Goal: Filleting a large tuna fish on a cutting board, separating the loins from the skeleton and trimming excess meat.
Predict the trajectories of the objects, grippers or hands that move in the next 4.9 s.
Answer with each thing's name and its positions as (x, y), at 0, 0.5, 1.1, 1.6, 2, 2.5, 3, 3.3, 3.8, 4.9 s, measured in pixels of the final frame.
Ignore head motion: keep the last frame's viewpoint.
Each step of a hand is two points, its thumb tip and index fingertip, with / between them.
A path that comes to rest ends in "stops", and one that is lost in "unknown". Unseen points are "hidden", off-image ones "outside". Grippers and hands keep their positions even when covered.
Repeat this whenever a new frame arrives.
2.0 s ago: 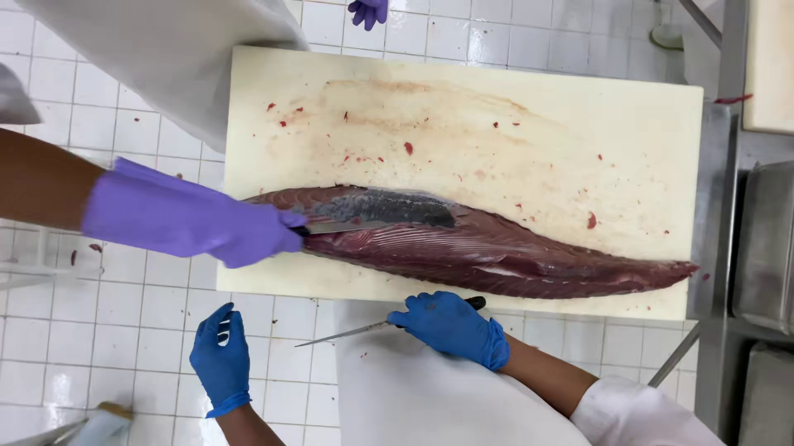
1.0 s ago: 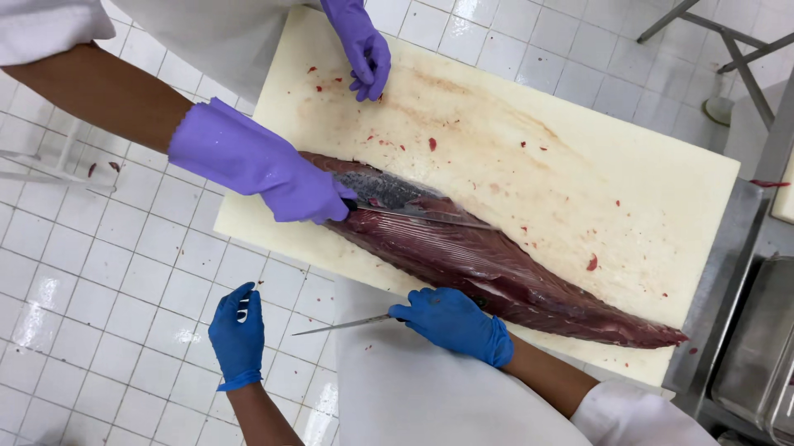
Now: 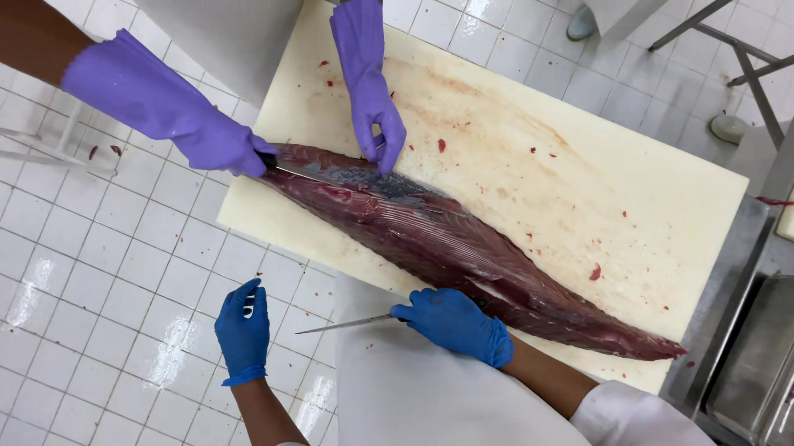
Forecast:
right hand: (407, 318)/(397, 311) (409, 312)/(398, 306) (410, 309)/(401, 302) (410, 308)/(403, 303) (410, 309)/(404, 304) (412, 308)/(408, 305) (414, 307)/(409, 305) stops

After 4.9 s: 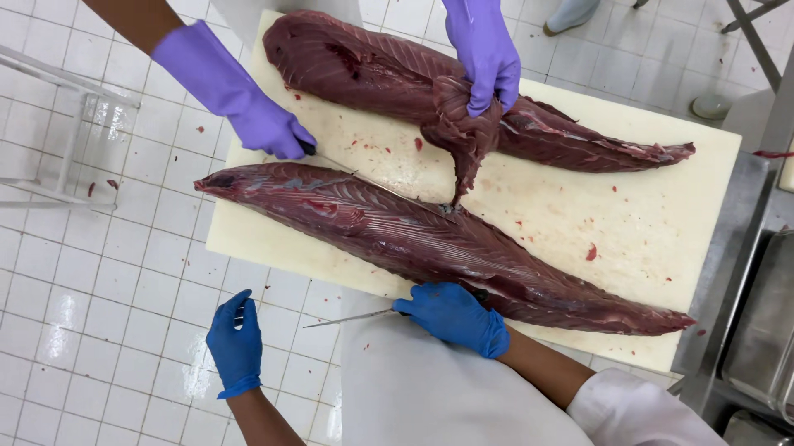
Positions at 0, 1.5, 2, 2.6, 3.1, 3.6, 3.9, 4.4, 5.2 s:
black-handled fillet knife: (391, 311) (397, 299) (279, 190) (216, 158) (261, 211) (242, 195) (234, 185) (276, 176) (279, 181)
slender tuna loin with white striations: (439, 248) (439, 248) (439, 248) (439, 248) (439, 248) (439, 248) (439, 248) (429, 246) (401, 242)
left hand: (250, 304)/(248, 293) (219, 305)/(221, 295) (204, 192)/(194, 193) (213, 189)/(210, 187) (226, 179)/(225, 178) (236, 158)/(235, 156) (236, 155)/(235, 156) (211, 194)/(226, 169) (214, 199)/(212, 197)
right hand: (410, 306)/(404, 306) (411, 308)/(393, 292) (303, 212)/(292, 190) (217, 148)/(233, 158) (291, 239)/(260, 213) (260, 221)/(242, 200) (254, 215)/(239, 192) (304, 208)/(285, 182) (293, 196)/(294, 178)

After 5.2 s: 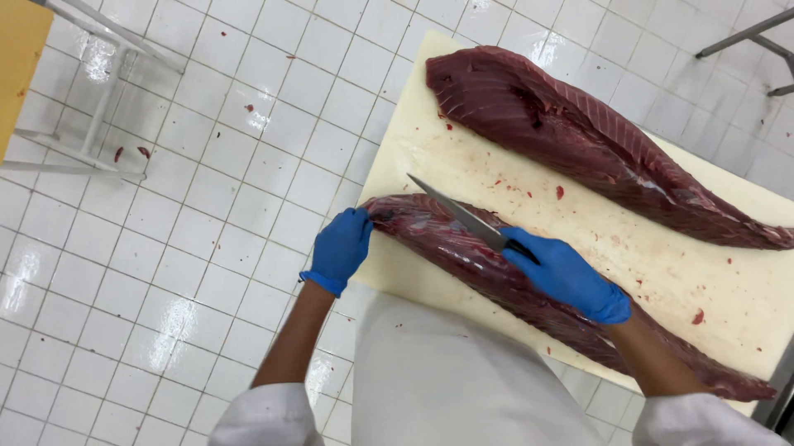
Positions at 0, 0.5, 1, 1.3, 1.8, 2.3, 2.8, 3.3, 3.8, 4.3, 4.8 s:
black-handled fillet knife: (484, 232) (468, 242) (452, 233) (432, 223) (438, 210) (476, 209) (460, 208) (396, 213) (384, 216) (429, 232) (463, 227)
slender tuna loin with white striations: (552, 292) (548, 287) (543, 276) (543, 276) (543, 276) (543, 276) (512, 274) (502, 285) stops
small bunch of tuna trimmings: hidden hidden (377, 199) (377, 200) (378, 196) (348, 178) (358, 236) (373, 233) (366, 241) (367, 251) (398, 249)
left hand: (369, 224)/(365, 221) (376, 200)/(377, 193) (375, 195)/(378, 188) (374, 192)/(377, 187) (376, 191)/(379, 186) (345, 180)/(350, 176) (377, 217)/(373, 228) (391, 216)/(391, 220) (382, 233)/(385, 233) (383, 241)/(385, 241) (416, 239)/(416, 238)
right hand: (506, 253)/(497, 230) (506, 268)/(477, 240) (481, 250)/(452, 228) (450, 233)/(422, 216) (468, 229)/(442, 206) (507, 233)/(485, 211) (496, 232)/(475, 211) (429, 220)/(415, 206) (406, 222)/(377, 206) (472, 241)/(425, 227) (507, 234)/(474, 215)

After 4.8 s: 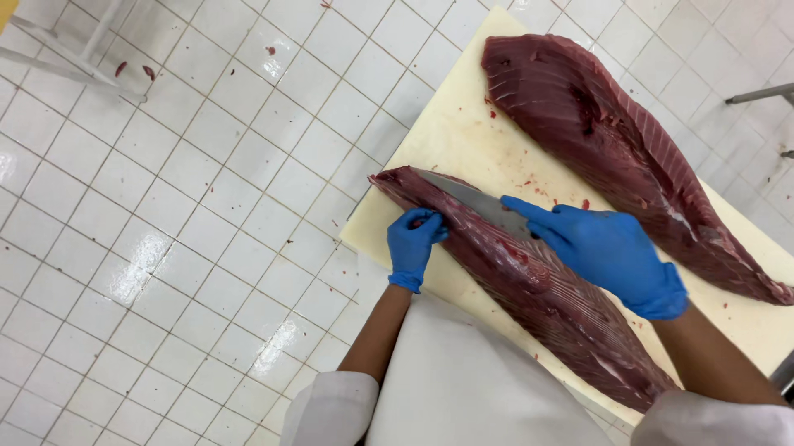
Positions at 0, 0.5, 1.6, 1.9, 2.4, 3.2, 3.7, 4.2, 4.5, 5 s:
black-handled fillet knife: (499, 213) (459, 191) (425, 164) (478, 189) (462, 219) (461, 198) (486, 213) (537, 191) (473, 206) (510, 237)
slender tuna loin with white striations: (531, 285) (535, 282) (551, 271) (561, 277) (566, 278) (564, 290) (564, 298) stops
small bunch of tuna trimmings: (417, 223) hidden (377, 187) (376, 185) (382, 186) (378, 189) (377, 175) (385, 148) (380, 124) (427, 169)
left hand: (438, 216)/(438, 215) (409, 231)/(417, 219) (408, 174)/(383, 163) (403, 175)/(383, 164) (408, 183)/(395, 171) (408, 189)/(389, 177) (409, 174)/(395, 169) (401, 155)/(397, 154) (394, 129)/(391, 129) (430, 184)/(440, 175)
right hand: (543, 229)/(514, 203) (501, 219)/(472, 190) (433, 184)/(435, 171) (495, 212)/(498, 212) (509, 266)/(477, 226) (478, 227)/(469, 208) (498, 246)/(489, 219) (550, 217)/(541, 197) (494, 232)/(491, 193) (530, 276)/(522, 244)

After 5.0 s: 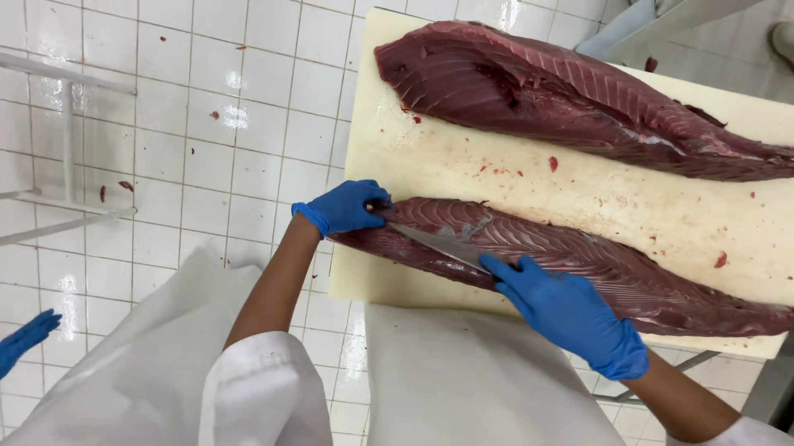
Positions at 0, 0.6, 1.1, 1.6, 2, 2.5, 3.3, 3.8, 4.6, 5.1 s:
black-handled fillet knife: (469, 255) (424, 241) (439, 238) (448, 221) (517, 218) (411, 262) (405, 245) (426, 253) (428, 244) (464, 256)
small bunch of tuna trimmings: (373, 206) (381, 201) (382, 204) (372, 186) (357, 180) (338, 281) (373, 261) stops
left hand: (382, 221)/(390, 203) (382, 206)/(388, 196) (381, 207)/(387, 199) (367, 185)/(372, 173) (361, 180)/(358, 184) (339, 261)/(342, 258) (394, 248)/(389, 251) (397, 247)/(390, 251) stops
right hand: (502, 288)/(484, 257) (444, 264)/(427, 242) (463, 262)/(449, 240) (467, 241)/(455, 221) (544, 247)/(529, 221) (434, 286)/(409, 264) (429, 273)/(417, 251) (453, 279)/(436, 260) (455, 266)/(443, 248) (480, 278)/(467, 256)

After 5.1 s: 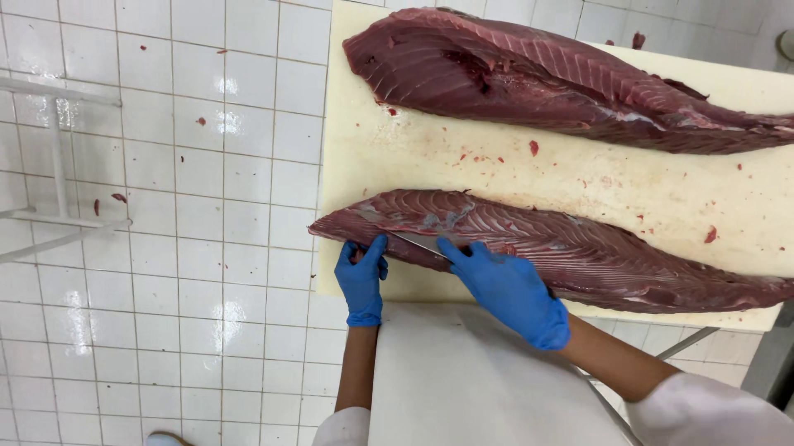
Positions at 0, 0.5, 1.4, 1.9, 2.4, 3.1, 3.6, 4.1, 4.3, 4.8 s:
black-handled fillet knife: (442, 247) (475, 245) (481, 255) (478, 244) (461, 230) (476, 237) (498, 243) (497, 258) (486, 249) (466, 233)
small bunch of tuna trimmings: (356, 255) (357, 257) (420, 200) (413, 188) (409, 175) (407, 164) (396, 159) hidden hidden hidden
left hand: (384, 239)/(374, 244) (385, 240)/(374, 244) (419, 208)/(428, 199) (422, 203)/(420, 195) (422, 192)/(419, 184) (408, 164)/(403, 161) (397, 158)/(391, 156) (425, 278)/(427, 252) (435, 268)/(439, 248) (436, 266)/(439, 247)
right hand: (458, 268)/(445, 246) (490, 268)/(476, 243) (505, 283)/(493, 262) (499, 268)/(480, 244) (482, 249)/(466, 228) (500, 259)/(484, 238) (527, 263)/(508, 240) (526, 286)/(506, 258) (513, 278)/(494, 251) (491, 257)/(477, 235)

